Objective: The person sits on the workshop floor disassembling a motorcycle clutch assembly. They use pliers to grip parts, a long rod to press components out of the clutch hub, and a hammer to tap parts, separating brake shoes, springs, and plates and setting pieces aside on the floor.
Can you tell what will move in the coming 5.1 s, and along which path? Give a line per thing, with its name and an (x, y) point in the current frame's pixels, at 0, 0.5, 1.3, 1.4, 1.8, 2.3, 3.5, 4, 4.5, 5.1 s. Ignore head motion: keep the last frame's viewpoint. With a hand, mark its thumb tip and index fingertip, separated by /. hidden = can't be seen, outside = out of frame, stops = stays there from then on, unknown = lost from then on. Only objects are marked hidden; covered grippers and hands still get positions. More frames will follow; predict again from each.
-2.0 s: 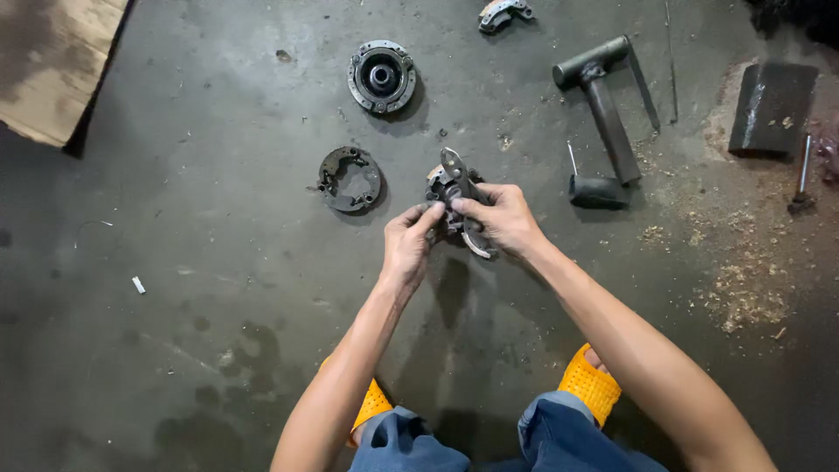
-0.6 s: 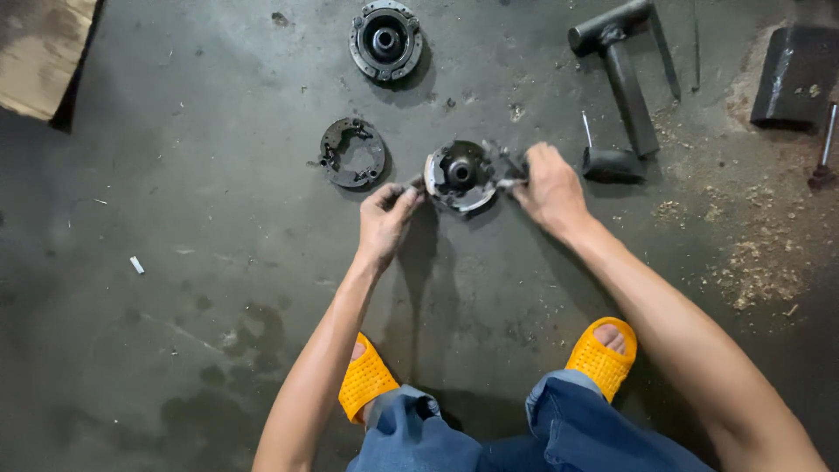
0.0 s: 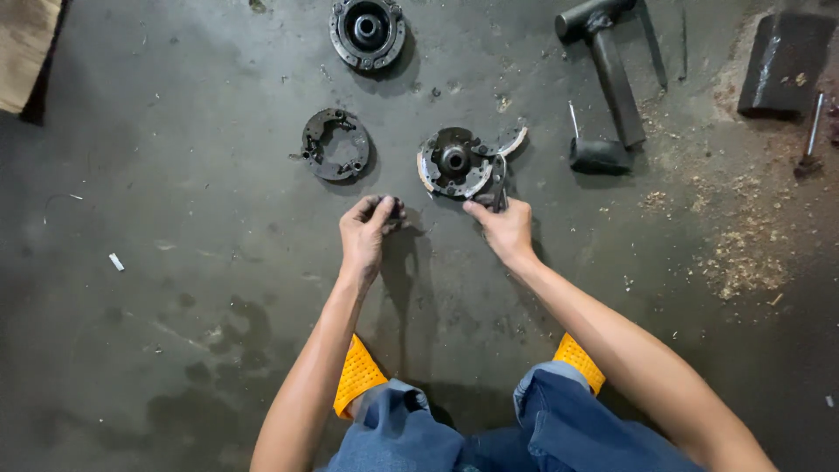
metal pliers: (498, 186) (487, 217) (500, 193) (500, 185) (487, 164) (472, 159) (474, 155) (474, 152) (447, 128) (547, 99)
left hand: (390, 199)/(392, 203) (393, 196)/(392, 202) (438, 134)/(434, 142) (439, 134)/(436, 141) (443, 134)/(434, 141) (446, 159)/(439, 142) (444, 160)/(438, 144) (442, 156)/(438, 141) (444, 153)/(419, 133) (447, 102)/(436, 93)
right hand: (465, 206)/(480, 219) (480, 241)/(497, 252) (503, 199)/(498, 189) (498, 191)/(494, 185) (493, 161)/(489, 159) (475, 142)/(478, 162) (458, 155)/(484, 161) (476, 141)/(494, 160) (463, 127)/(475, 140) (527, 120)/(527, 137)

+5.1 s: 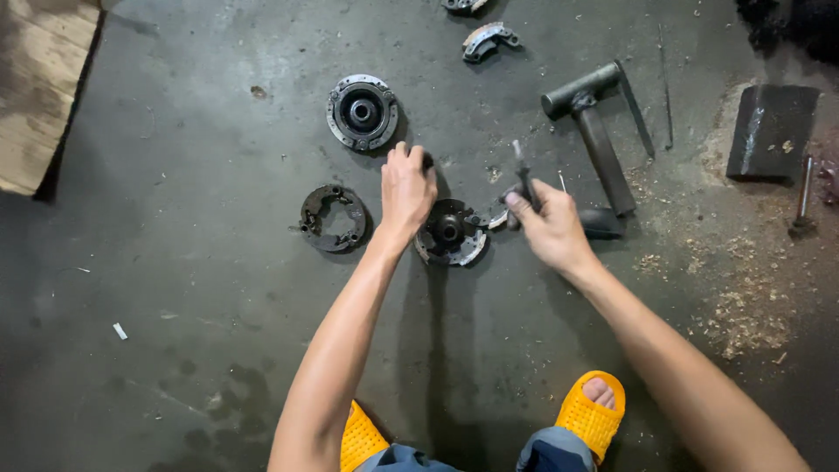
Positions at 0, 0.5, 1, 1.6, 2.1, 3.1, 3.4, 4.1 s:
metal pliers: (526, 177) (468, 202) (463, 232) (465, 223) (470, 188) (455, 219) (479, 217) (472, 220)
left hand: (434, 172)/(423, 164) (433, 195)/(432, 184) (442, 224)/(439, 223) (450, 223)/(449, 223) (413, 245)/(414, 244) (445, 238)/(442, 234) (439, 220)/(438, 227) (456, 233)/(454, 229)
right hand: (508, 196)/(509, 211) (479, 217)/(484, 243) (463, 247)/(478, 266) (474, 237)/(479, 260) (475, 205)/(478, 218) (451, 239)/(458, 245) (470, 234)/(475, 237) (462, 230)/(469, 239)

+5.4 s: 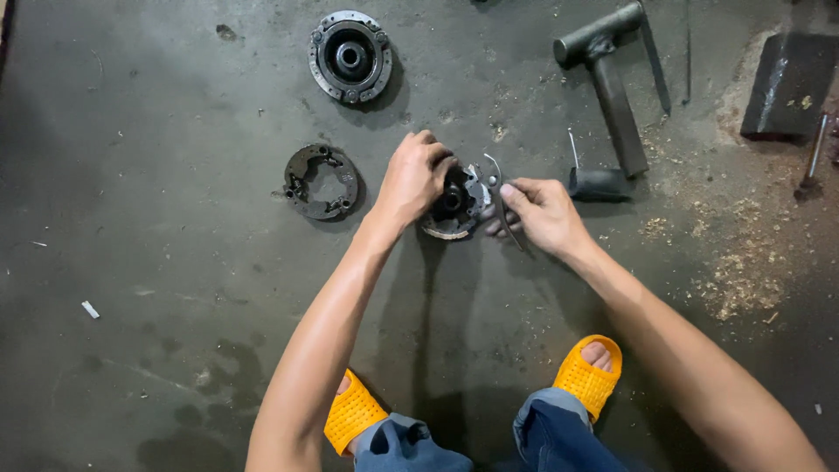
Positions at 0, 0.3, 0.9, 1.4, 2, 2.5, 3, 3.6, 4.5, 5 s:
clutch hub plate with silver shoes: (452, 202) (456, 199) (457, 199) (455, 199) (457, 195) (453, 130) (455, 124) (454, 112) stops
metal pliers: (498, 194) (487, 192) (491, 181) (488, 178) (500, 104) (518, 56) stops
dark curved clutch shoe: (342, 174) (342, 174) (342, 174) (342, 174) (342, 174) (342, 174) (342, 174) (346, 160) (358, 210) (377, 180)
dark curved clutch shoe: (299, 167) (299, 167) (299, 167) (299, 167) (299, 167) (299, 167) (299, 167) (305, 158) (322, 221) (320, 217)
dark curved clutch shoe: (319, 210) (319, 210) (319, 210) (319, 210) (319, 210) (319, 210) (319, 210) (331, 201) (341, 249) (364, 241)
left hand: (452, 163)/(450, 162) (453, 179)/(452, 161) (455, 178)/(452, 162) (453, 178)/(452, 162) (448, 179)/(425, 156) (437, 122)/(424, 93) (438, 160)/(435, 135) (307, 166)/(285, 139) (297, 217)/(320, 201) (336, 233)/(338, 216)
right hand: (504, 187)/(492, 196) (495, 176)/(489, 187) (486, 164)/(492, 187) (489, 164)/(502, 182) (503, 118)/(509, 126) (478, 127)/(507, 96) (470, 165)/(480, 138) (456, 188)/(457, 173) (373, 207)/(367, 198) (373, 205)/(366, 181)

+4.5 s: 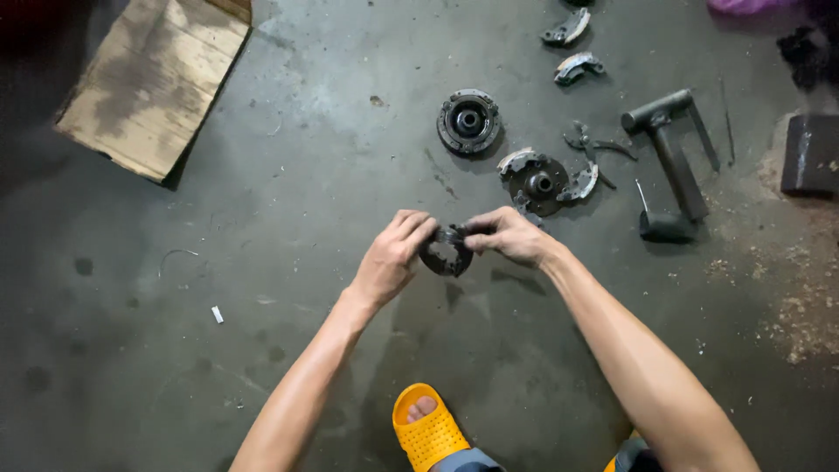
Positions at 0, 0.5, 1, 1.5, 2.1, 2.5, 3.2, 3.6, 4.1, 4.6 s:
long thin metal rod: (726, 122) (726, 122) (726, 122) (726, 122) (726, 122) (726, 122) (726, 122) (764, 73) (500, 201) (491, 218)
dark curved clutch shoe: (460, 241) (470, 226) (460, 203) (461, 190) stops
dark curved clutch shoe: (430, 246) (424, 246) (418, 230) (420, 218) (418, 214) (403, 218) (420, 196) (419, 203) (417, 209) (413, 219)
dark curved clutch shoe: (446, 267) (461, 268) (454, 243) (459, 243) (446, 236) (450, 243) (471, 228) (468, 226) (459, 242) (453, 250)
left hand: (415, 236)/(439, 223) (433, 264)/(437, 250) (421, 237)/(419, 234) (430, 229)/(429, 220) (428, 227)/(425, 218) (418, 225)/(412, 217) (417, 210)/(418, 202) (420, 219)/(422, 203) (425, 219)/(417, 200) (423, 231)/(414, 208)
right hand: (466, 246)/(461, 239) (464, 247)/(459, 228) (468, 217)/(466, 196) (459, 220)/(454, 217) (446, 226)/(444, 225) (453, 211)/(455, 205) (767, 117)/(762, 109) (733, 118)/(757, 109) (512, 211)/(496, 202) (473, 224)/(471, 221)

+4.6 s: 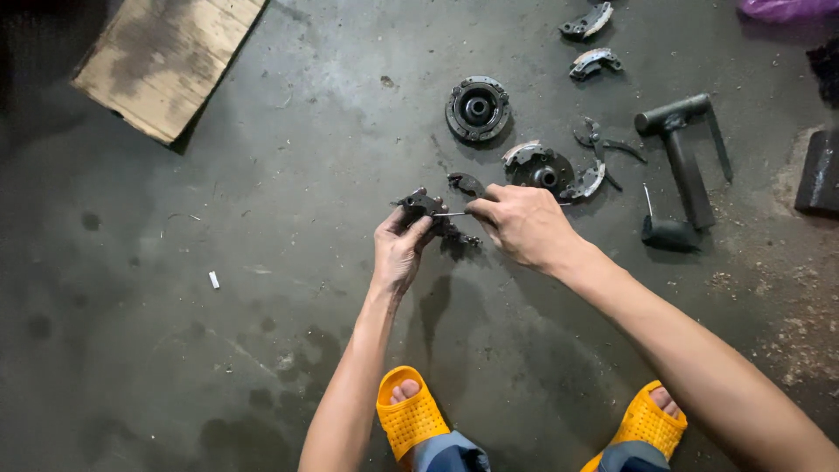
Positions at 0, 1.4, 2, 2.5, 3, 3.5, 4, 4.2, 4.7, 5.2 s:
long thin metal rod: (498, 210) (566, 228) (511, 223) (504, 226) (518, 213) (516, 211) (524, 209) (533, 201) (513, 234) (508, 224)
dark curved clutch shoe: (465, 184) (469, 204) (442, 186) (436, 196) (430, 205) (436, 208) (432, 204) (400, 179) (409, 185) (409, 185)
dark curved clutch shoe: (421, 207) (410, 186) stops
left hand: (430, 220)/(422, 197) (458, 196)/(460, 195) (442, 193)/(443, 185) (445, 204)/(436, 190) (430, 210)/(423, 199) (438, 213)/(432, 204) (435, 212)/(428, 193) (407, 190)/(397, 168) (408, 213)/(408, 202) (432, 213)/(456, 234)
right hand: (480, 217)/(478, 214) (522, 217)/(518, 211) (468, 210)/(471, 203) (459, 205)/(466, 199) (490, 204)/(484, 196) (458, 212)/(463, 210) (454, 211)/(476, 215) (498, 183)/(503, 188) (470, 250)/(476, 228) (470, 227)/(471, 210)

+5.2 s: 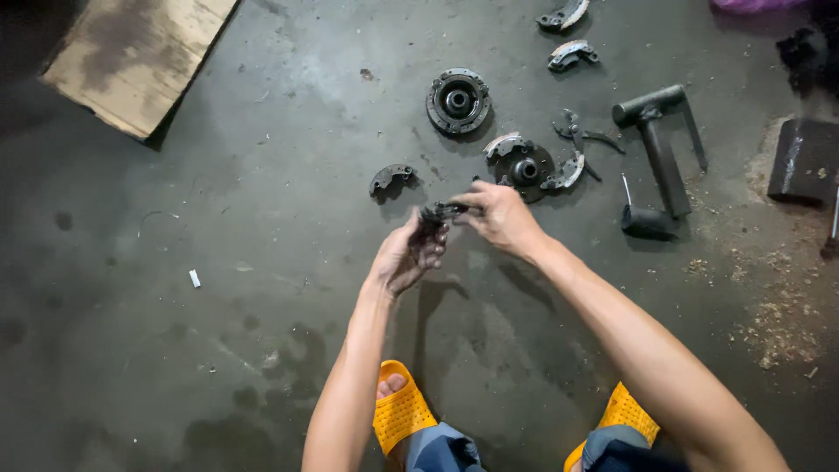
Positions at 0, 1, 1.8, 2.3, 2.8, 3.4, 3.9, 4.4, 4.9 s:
long thin metal rod: (492, 216) (490, 228) (502, 214) (505, 215) (537, 203) (500, 271) (490, 268) stops
dark curved clutch shoe: (391, 176) (391, 176) (391, 176) (391, 176) (391, 176) (391, 176) (378, 188) (460, 184) (686, 180)
dark curved clutch shoe: (391, 181) (391, 181) (391, 181) (391, 181) (391, 181) (391, 181) (376, 192) (459, 187) (687, 182)
dark curved clutch shoe: (437, 216) (424, 204) (419, 212) (421, 216) (408, 223) (376, 176) (367, 178) (464, 173) (737, 170)
left hand: (416, 207)/(441, 227) (432, 215)/(423, 199) (423, 223)/(417, 211) (436, 233)/(424, 209) (415, 229)/(403, 210) (395, 194)/(390, 172) (339, 210)/(330, 189) (393, 203)/(392, 185) (542, 226)/(553, 201)
right hand: (454, 220)/(455, 202) (444, 229)/(444, 216) (458, 213)/(456, 211) (437, 235)/(459, 221) (483, 206)/(488, 199) (473, 251)/(481, 248) (402, 189)/(384, 178) (466, 182)/(465, 189) (655, 203)/(641, 185)

